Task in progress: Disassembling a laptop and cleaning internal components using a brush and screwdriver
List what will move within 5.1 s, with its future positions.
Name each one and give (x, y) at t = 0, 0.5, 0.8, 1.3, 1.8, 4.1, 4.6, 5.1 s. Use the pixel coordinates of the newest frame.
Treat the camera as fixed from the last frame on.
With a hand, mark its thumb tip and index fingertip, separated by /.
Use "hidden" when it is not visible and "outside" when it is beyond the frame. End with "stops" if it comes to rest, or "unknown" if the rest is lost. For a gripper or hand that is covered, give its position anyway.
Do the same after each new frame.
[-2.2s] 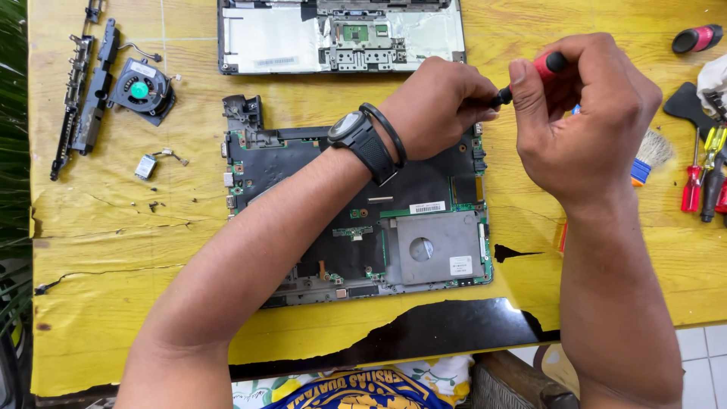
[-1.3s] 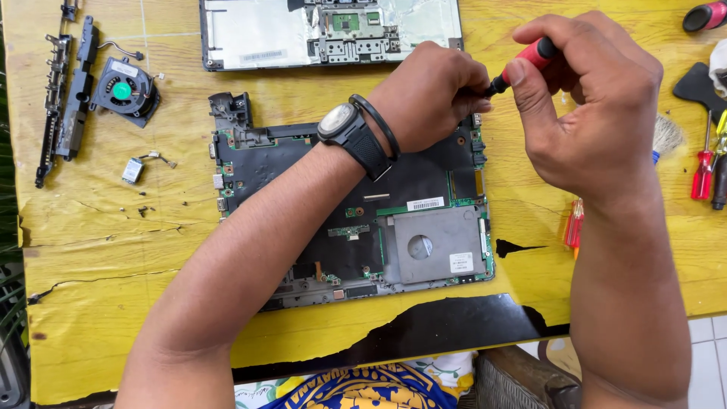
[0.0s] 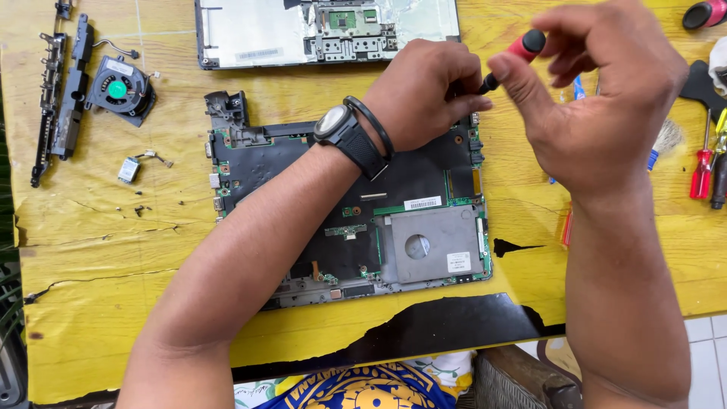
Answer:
red and black screwdriver: (509, 61) (513, 57) (524, 69) (519, 76) (514, 66) hidden hidden (534, 65)
left hand: (492, 106)/(461, 95) (495, 108)/(470, 91) (494, 104)/(478, 98) (496, 106)/(480, 96) (493, 103)/(479, 95) (177, 209)/(177, 203) (172, 204)/(174, 191) (260, 166)/(239, 161)
right hand: (496, 49)/(533, 38) (526, 32)/(536, 20) (521, 54)/(542, 12) (515, 42)/(555, 10) (522, 34)/outside unknown

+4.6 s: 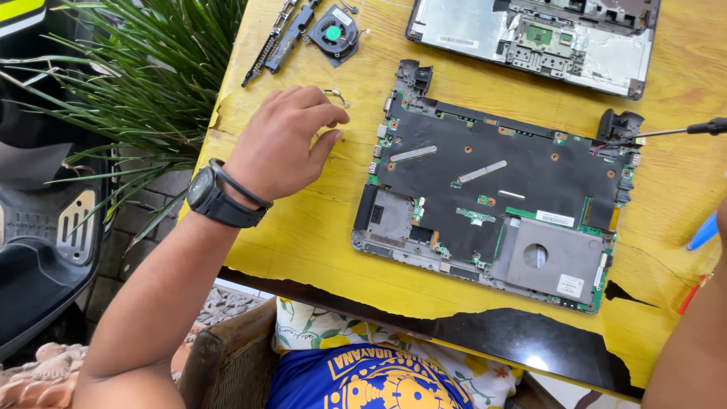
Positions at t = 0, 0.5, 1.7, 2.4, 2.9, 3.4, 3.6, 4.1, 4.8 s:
red and black screwdriver: hidden (717, 124) (707, 132) (514, 220) (502, 224) (495, 230) (493, 232) (455, 245) (465, 249)
left hand: (340, 132)/(345, 123) (425, 127)/(406, 117) (407, 109)/(414, 106) (475, 242)/(472, 239) (462, 240)/(459, 237) (461, 242)/(458, 240) (458, 244)/(456, 242) (452, 260)/(455, 254) (455, 259)/(455, 255)

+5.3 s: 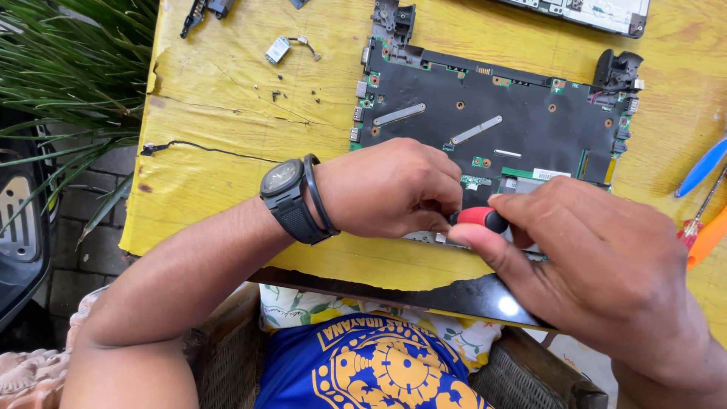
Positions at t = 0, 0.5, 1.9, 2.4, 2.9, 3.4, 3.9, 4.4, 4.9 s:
red and black screwdriver: (473, 218) (467, 219) (469, 233) (476, 222) (479, 213) (482, 214) (507, 189) (409, 66) (377, 34)
left hand: (454, 229)/(440, 225) (449, 231)/(433, 226) (470, 246)/(461, 227) (473, 243)/(467, 220) (472, 244)/(475, 206) (476, 241)/(471, 212) (434, 194)/(462, 174) (313, 89)/(324, 86) (316, 80)/(311, 79)
right hand: (458, 244)/(489, 208) (456, 238)/(500, 220) (470, 254)/(495, 219) (462, 237)/(498, 203) (473, 224)/(493, 208) (480, 225)/(499, 209) (521, 188)/(546, 163) (437, 26)/(453, 39) outside/(419, 11)

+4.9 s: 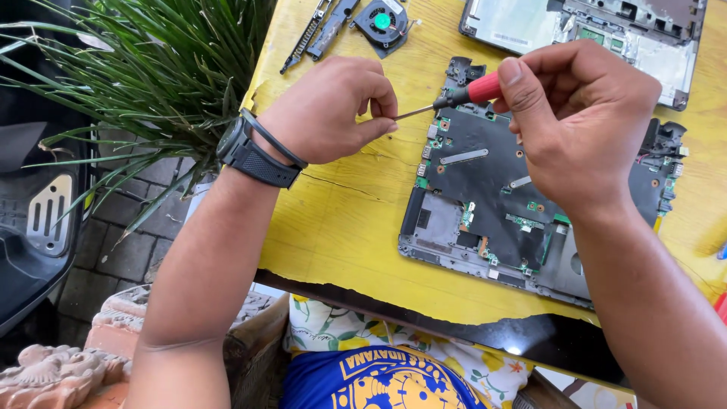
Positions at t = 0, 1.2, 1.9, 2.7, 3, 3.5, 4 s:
red and black screwdriver: (468, 93) (690, 157) (659, 196) (669, 200) outside outside outside
laptop motherboard with black film: (511, 182) (511, 182) (545, 192) (544, 192) (539, 192) (530, 192) (523, 194)
left hand: (389, 121)/(386, 121) (467, 257)/(492, 163) (436, 210)/(487, 116) (441, 203)/(489, 125) (442, 201)/(485, 125) (445, 209)/(491, 128) (450, 211)/(479, 129)
right hand: (503, 61)/(509, 78) outside (712, 205)/(689, 214) outside/(719, 206) outside outside outside

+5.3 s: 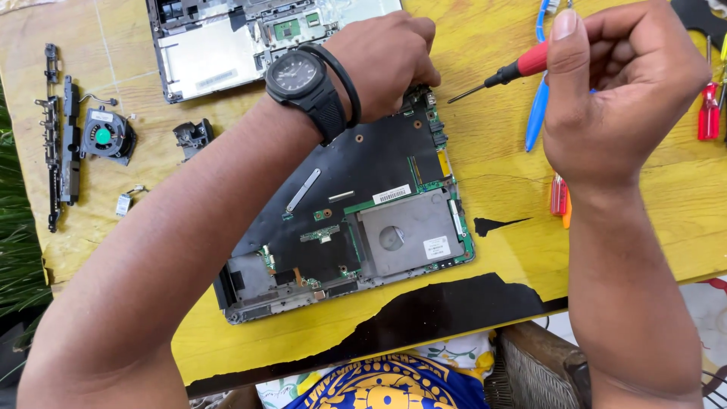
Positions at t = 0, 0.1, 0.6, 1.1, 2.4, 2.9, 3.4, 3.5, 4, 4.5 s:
red and black screwdriver: (517, 69) (516, 69) (516, 70) (517, 70) (523, 72) (520, 73) (517, 79) (518, 78) (512, 85) (513, 84)
power jack with wires: hidden hidden (427, 89) hidden (422, 88) (421, 88) (421, 87) (421, 87) (418, 83) (411, 82)
left hand: (403, 77)/(442, 77) (403, 76)/(442, 81) (418, 62)/(442, 68) unknown
right hand: (568, 5)/(572, 43) (569, 5)/(571, 44) (566, 9)/(575, 40) (563, 9)/(574, 42) (562, 14)/(571, 52) (556, 19)/(571, 54) (552, 22)/(567, 56) (552, 22)/(567, 57) (548, 27)/(560, 62) (546, 26)/(559, 62)

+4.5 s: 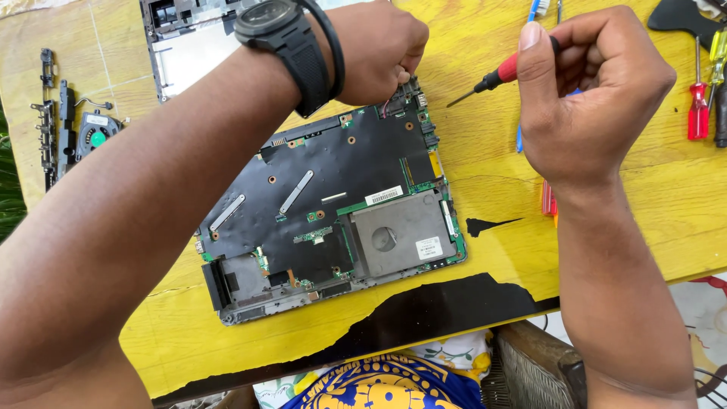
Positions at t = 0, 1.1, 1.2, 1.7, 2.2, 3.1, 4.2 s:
red and black screwdriver: (500, 75) (466, 144) (469, 149) (473, 167) stops
left hand: (387, 64)/(396, 73) (426, 184)/(437, 184) (435, 181)/(445, 180) (442, 179)/(434, 183) (447, 182)/(432, 181) (449, 186)/(433, 182) (443, 177)/(435, 177)
right hand: (531, 17)/(545, 53) (473, 150)/(490, 149) (473, 156)/(485, 148) (473, 154)/(486, 143) (490, 152)/(489, 133) (483, 134)/(499, 123) (479, 131)/(501, 123)

